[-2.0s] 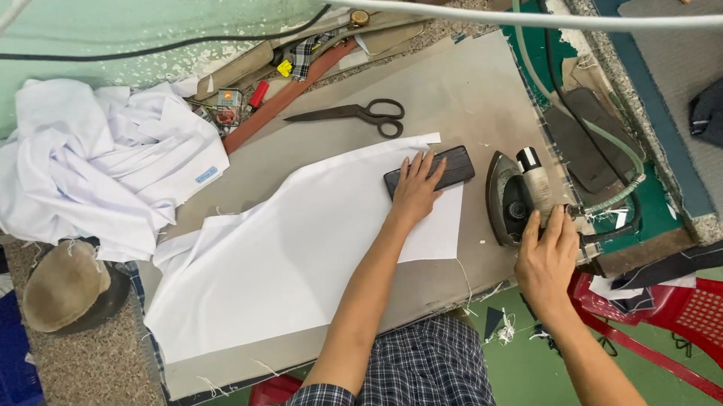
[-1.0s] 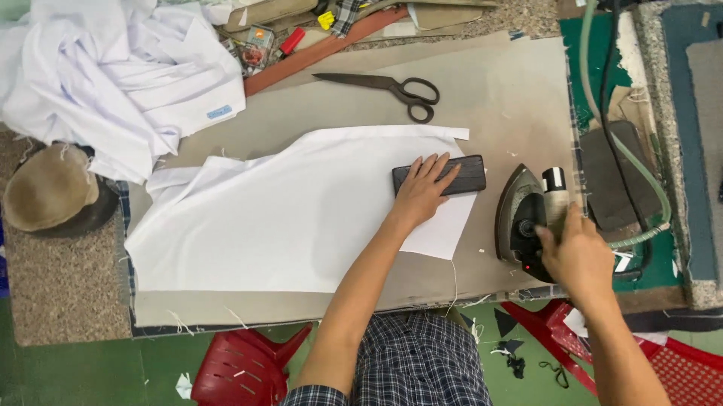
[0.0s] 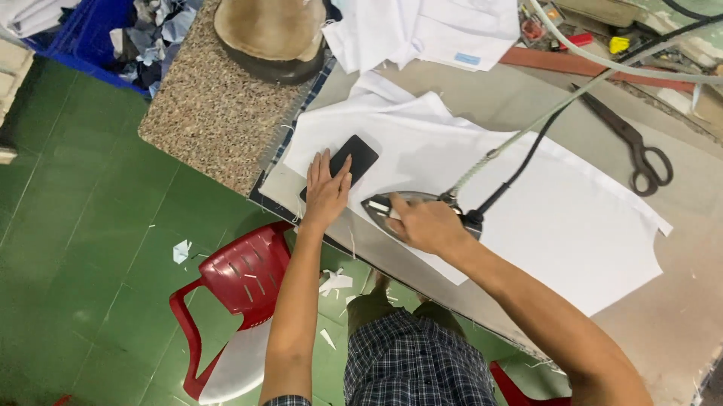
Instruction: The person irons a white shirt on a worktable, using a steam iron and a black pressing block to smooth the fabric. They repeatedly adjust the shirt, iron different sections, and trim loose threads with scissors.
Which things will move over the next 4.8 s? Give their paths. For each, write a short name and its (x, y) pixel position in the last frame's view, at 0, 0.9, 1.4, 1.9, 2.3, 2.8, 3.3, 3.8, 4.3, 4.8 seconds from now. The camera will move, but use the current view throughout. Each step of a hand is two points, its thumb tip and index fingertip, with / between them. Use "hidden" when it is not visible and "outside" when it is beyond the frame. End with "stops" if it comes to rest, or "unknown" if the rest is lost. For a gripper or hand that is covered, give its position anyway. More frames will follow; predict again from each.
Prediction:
steam iron: (416, 217) (462, 272) (470, 284) (470, 283) (484, 302) (568, 360) (539, 307) (485, 242) (578, 296) (672, 330)
black phone-like pressing block: (340, 169) (364, 203) (330, 176) (329, 171) (360, 192) (461, 279) (387, 208) (380, 197) (422, 198) (575, 296)
left hand: (349, 175)/(351, 158) (359, 224)/(389, 194) (325, 192)/(353, 160) (329, 192)/(351, 156) (360, 214)/(384, 181) (443, 294)/(489, 279) (400, 223)/(407, 193) (403, 203)/(390, 179) (436, 209)/(435, 179) (567, 321)/(592, 304)
right hand: (391, 222)/(392, 200) (432, 273)/(452, 266) (446, 287)/(464, 278) (447, 285)/(465, 276) (458, 309)/(478, 302) (552, 366)/(571, 350) (519, 315)/(535, 296) (460, 255)/(472, 238) (558, 287)/(574, 282) (702, 307)/(709, 328)

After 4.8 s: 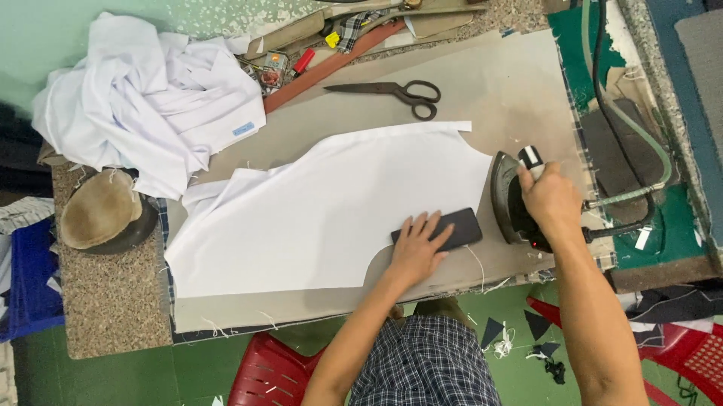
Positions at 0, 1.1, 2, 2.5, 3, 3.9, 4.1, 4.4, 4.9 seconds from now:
steam iron: (524, 201) (539, 122) stops
black phone-like pressing block: (437, 232) (309, 229) (309, 239) (313, 243) (349, 221) (332, 204) stops
large tailor's scissors: (393, 90) (393, 90) (393, 90) (393, 90) (393, 90) (482, 241) (472, 327) (452, 300) (456, 301)
left hand: (446, 256)/(453, 229) (322, 234)/(305, 218) (319, 245)/(301, 227) (328, 251)/(313, 230) (360, 232)/(346, 211) (360, 208)/(352, 190) (419, 251)/(420, 228) (449, 251)/(450, 233) (458, 240)/(459, 240)
right hand: (519, 171)/(544, 179) (435, 128)/(433, 113) (413, 181)/(411, 159) (587, 306)/(620, 303) (459, 171)/(452, 158) (475, 285)/(479, 276) (462, 370)/(461, 364) (456, 340)/(432, 336) (448, 334)/(435, 330)

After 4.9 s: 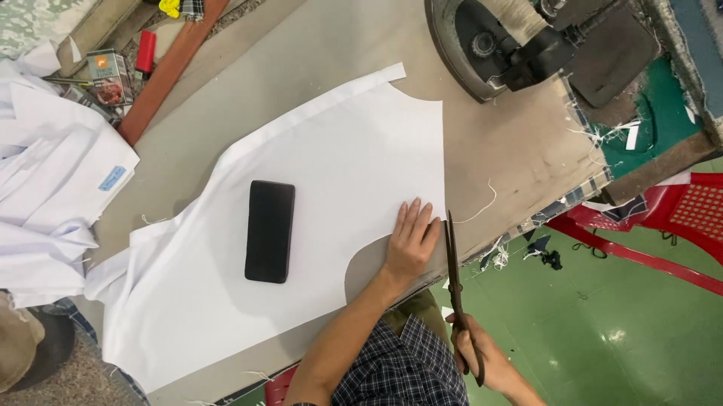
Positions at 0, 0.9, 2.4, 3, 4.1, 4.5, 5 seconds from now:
large tailor's scissors: (455, 289) (451, 278) (446, 238) (445, 217) (445, 189) (444, 182) (458, 155)
right hand: (458, 331)/(441, 322) (448, 322)/(440, 313) (439, 279)/(434, 276) (443, 252)/(433, 258) (442, 221)/(436, 240) (445, 215)/(437, 238) (441, 205)/(449, 196)

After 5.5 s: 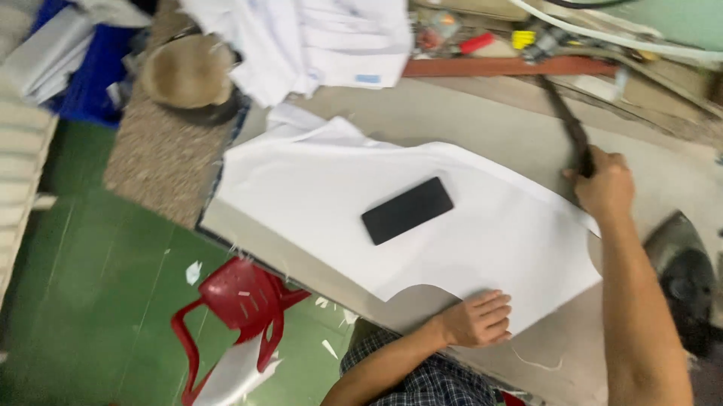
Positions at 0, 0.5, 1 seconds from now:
black phone-like pressing block: (408, 210) (404, 203) (300, 211)
left hand: (514, 334)/(505, 323) (423, 237)/(427, 212) (308, 233)/(299, 211)
right hand: (566, 171)/(587, 145) (519, 232)/(535, 210) (504, 332)/(529, 317)

